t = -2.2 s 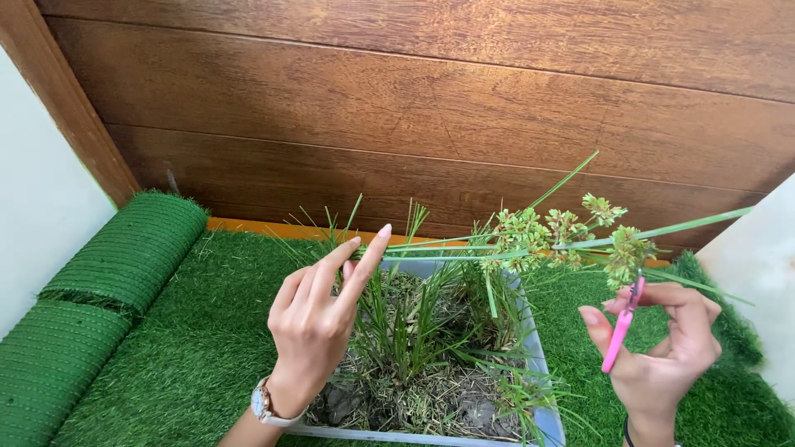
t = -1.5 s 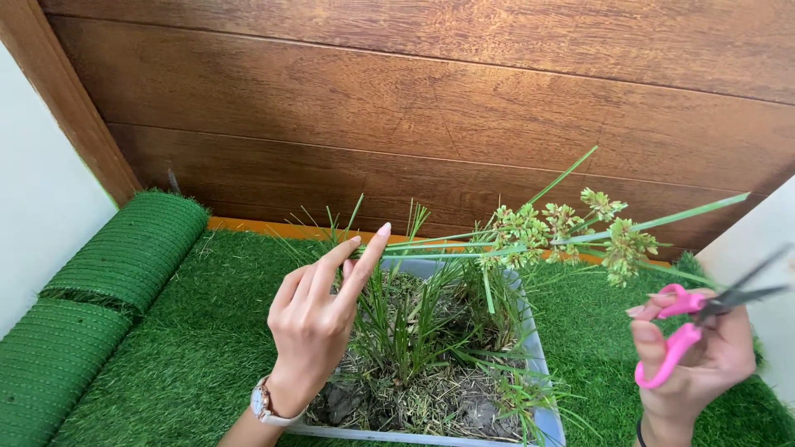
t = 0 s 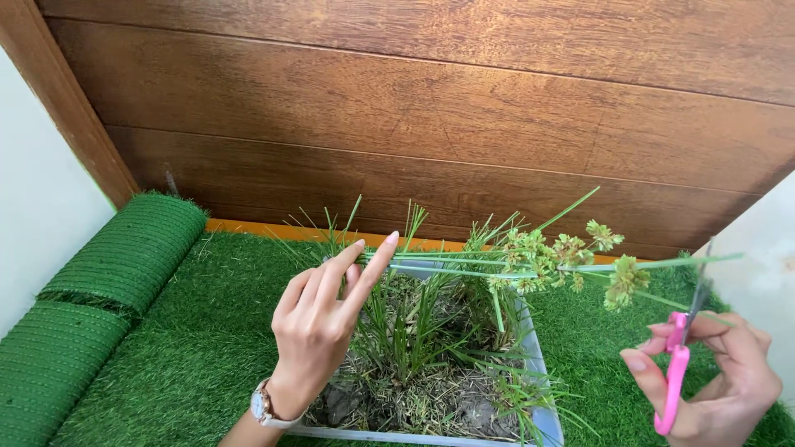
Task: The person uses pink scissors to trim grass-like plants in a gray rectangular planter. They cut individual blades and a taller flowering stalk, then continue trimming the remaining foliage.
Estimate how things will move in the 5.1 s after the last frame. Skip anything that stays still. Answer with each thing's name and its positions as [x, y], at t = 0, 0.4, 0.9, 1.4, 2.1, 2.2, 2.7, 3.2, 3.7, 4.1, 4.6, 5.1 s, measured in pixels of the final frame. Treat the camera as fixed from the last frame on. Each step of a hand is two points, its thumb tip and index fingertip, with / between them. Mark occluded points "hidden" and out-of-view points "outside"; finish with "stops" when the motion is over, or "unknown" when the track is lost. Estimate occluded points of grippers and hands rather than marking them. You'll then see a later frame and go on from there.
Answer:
pink-handled scissors: [682, 341] [701, 338] [655, 290] [629, 293] [648, 312] [648, 309] [773, 342] [562, 345] [594, 343] [566, 334] [559, 330] [559, 336]
bunch of tall flowering stalks: [506, 266] [504, 263] [512, 290] [511, 297] [510, 298] [507, 294] [497, 255] [503, 260] [497, 250] [464, 189] [366, 164] [392, 167]
left hand: [346, 260]/[390, 238] [345, 260]/[390, 235] [351, 264]/[398, 246] [354, 264]/[401, 246] [353, 262]/[395, 248] [353, 262]/[396, 247] [343, 257]/[382, 234] [342, 262]/[387, 241] [339, 262]/[379, 237] [361, 270]/[371, 229] [358, 276]/[376, 242] [358, 280]/[374, 246]
right hand: [629, 361]/[665, 332] [650, 353]/[693, 336] [609, 310]/[626, 268] [600, 319]/[612, 291] [600, 339]/[643, 289] [600, 339]/[638, 301] [742, 341]/[743, 311] [535, 324]/[606, 339] [558, 326]/[616, 329] [538, 330]/[585, 322] [537, 325]/[578, 321] [531, 382]/[518, 351]

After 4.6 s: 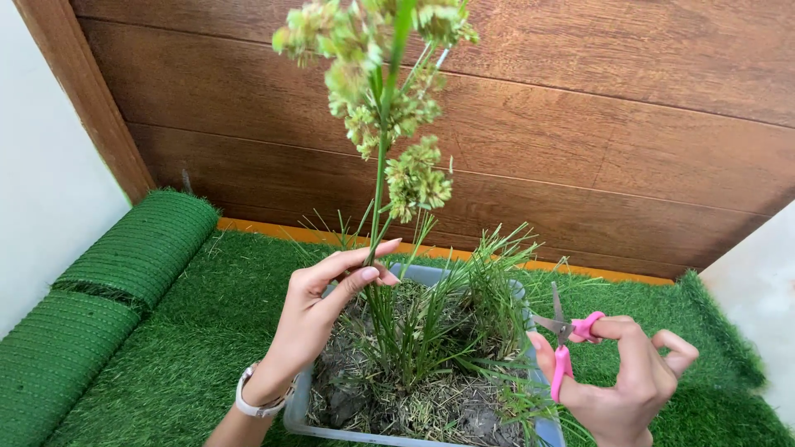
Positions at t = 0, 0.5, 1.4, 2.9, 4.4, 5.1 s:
pink-handled scissors: [565, 338] [567, 343] [560, 296] [598, 255] [695, 307] [683, 258]
bunch of tall flowering stalks: [385, 168] [410, 172] [440, 188] [351, 135] [316, 130] [316, 130]
left hand: [372, 275]/[391, 244] [372, 280]/[389, 247] [361, 280]/[385, 241] [354, 254]/[374, 226] [331, 250]/[326, 201] [321, 254]/[326, 227]
right hand: [544, 332]/[585, 330] [538, 387]/[525, 356] [534, 330]/[510, 319] [554, 313]/[627, 239] [670, 325]/[655, 291] [676, 297]/[672, 267]

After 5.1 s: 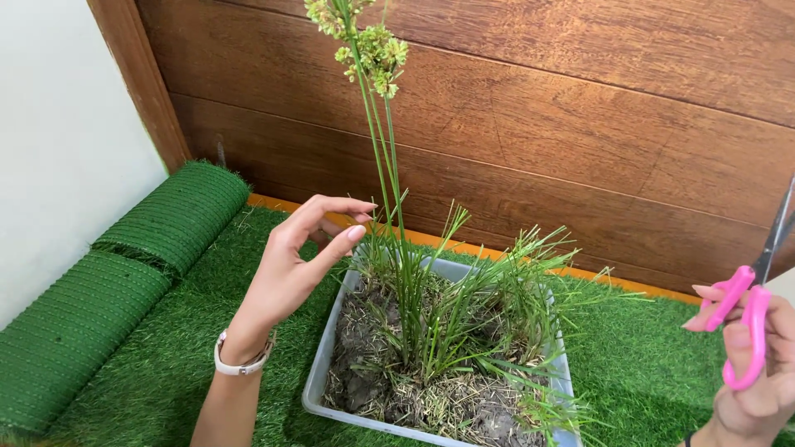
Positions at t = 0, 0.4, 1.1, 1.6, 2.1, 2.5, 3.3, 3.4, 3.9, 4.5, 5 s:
pink-handled scissors: [753, 283] [723, 259] [533, 322] [621, 301] [532, 307] [523, 309] [529, 312] [532, 313] [498, 333] [532, 339] [670, 353]
left hand: [363, 237]/[370, 211] [328, 241]/[316, 230] [336, 289]/[324, 284] [361, 276]/[363, 270] [385, 289]/[363, 279] [377, 292]/[372, 289] [389, 318]/[390, 311] [385, 302]/[387, 295] [427, 314]/[397, 272] [434, 321]/[411, 274] [476, 354]/[469, 317]
right hand: [739, 325]/[737, 292] [693, 304]/[712, 284] [567, 356]/[567, 325] [596, 350]/[676, 274] [551, 358]/[576, 286] [550, 353]/[562, 290] [559, 353]/[573, 294] [562, 356]/[578, 297] [501, 380]/[520, 326] [529, 377]/[537, 339] [700, 415]/[725, 363]

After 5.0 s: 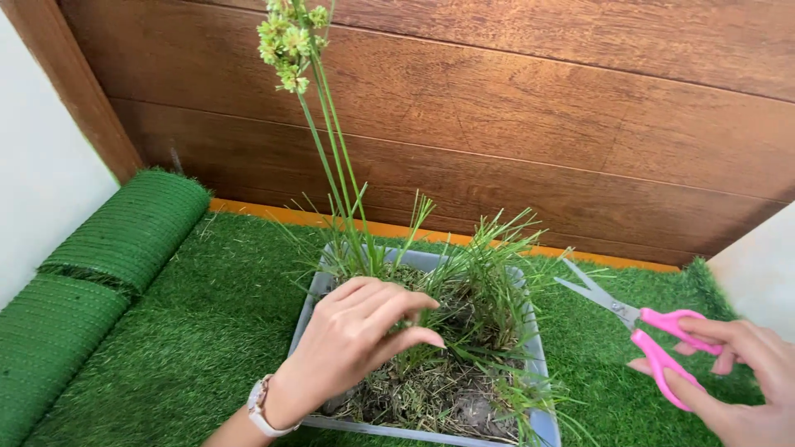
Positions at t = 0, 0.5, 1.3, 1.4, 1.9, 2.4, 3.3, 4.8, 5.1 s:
pink-handled scissors: [636, 320] [687, 313] [581, 272] [567, 273] [562, 270] [549, 265] [547, 269] [568, 269] [557, 281]
left hand: [439, 344]/[430, 307] [521, 303]/[516, 292] [445, 329]/[461, 301] [444, 332]/[460, 304] [451, 334]/[458, 307] stops
right hand: [666, 377]/[687, 325] [710, 374]/[738, 322] [612, 300]/[610, 274] [593, 295]/[595, 276] [582, 285]/[575, 276] [563, 281]/[551, 266] [556, 288]/[552, 282] [590, 299]/[567, 277] [562, 295]/[561, 304]

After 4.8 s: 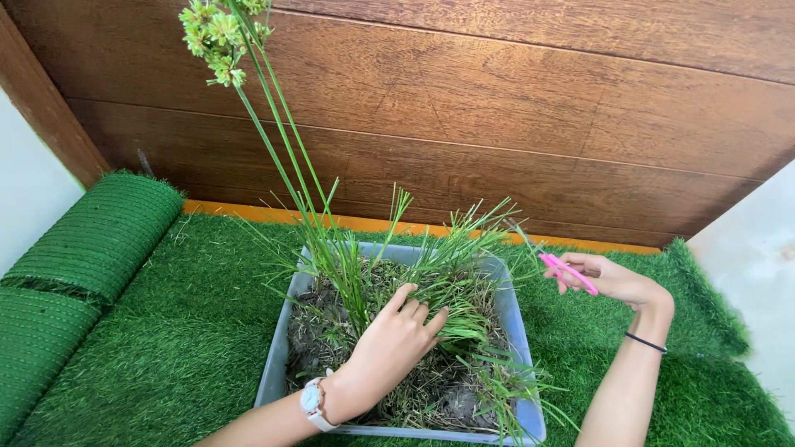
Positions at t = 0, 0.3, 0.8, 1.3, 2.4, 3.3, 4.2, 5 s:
pink-handled scissors: [548, 258] [537, 271] [524, 274] [537, 272] [526, 271] [520, 270] [525, 272] [545, 279]
right hand: [569, 287]/[547, 266] [542, 285]/[542, 293] [532, 287]/[522, 289] [547, 289]/[538, 288] [537, 284]/[529, 289] [527, 283]/[517, 287] [533, 289]/[525, 289] [560, 297]/[549, 300]

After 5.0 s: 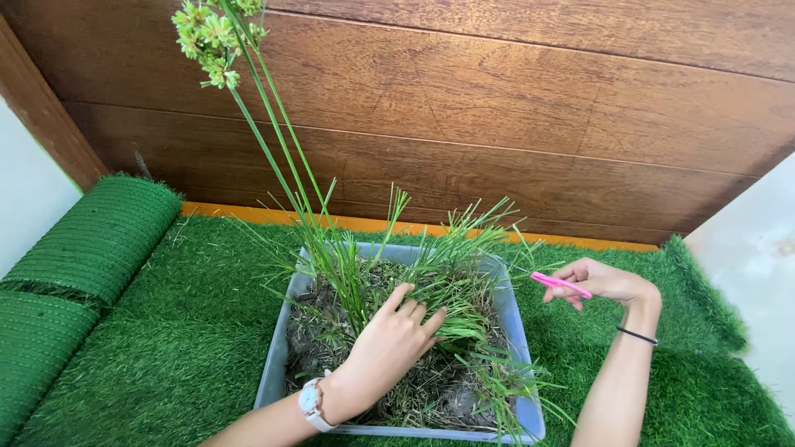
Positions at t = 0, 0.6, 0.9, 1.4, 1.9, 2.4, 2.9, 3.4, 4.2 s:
pink-handled scissors: [543, 278] [521, 273] [524, 274] [523, 275] [518, 277] [521, 270] [559, 265] [564, 251] [645, 210]
left hand: [434, 335]/[437, 304] [433, 337]/[436, 307] [433, 338]/[435, 308] [434, 337]/[435, 306] [432, 337]/[435, 308] [431, 337]/[435, 307] [428, 335]/[434, 307] [426, 320]/[480, 296] [486, 286]/[481, 239]
right hand: [558, 297]/[547, 299] [530, 285]/[524, 292] [535, 287]/[526, 291] [530, 296]/[514, 287] [526, 297]/[514, 289] [526, 284]/[519, 291] [575, 289]/[558, 288] [576, 271]/[560, 273] [653, 236]/[625, 239]

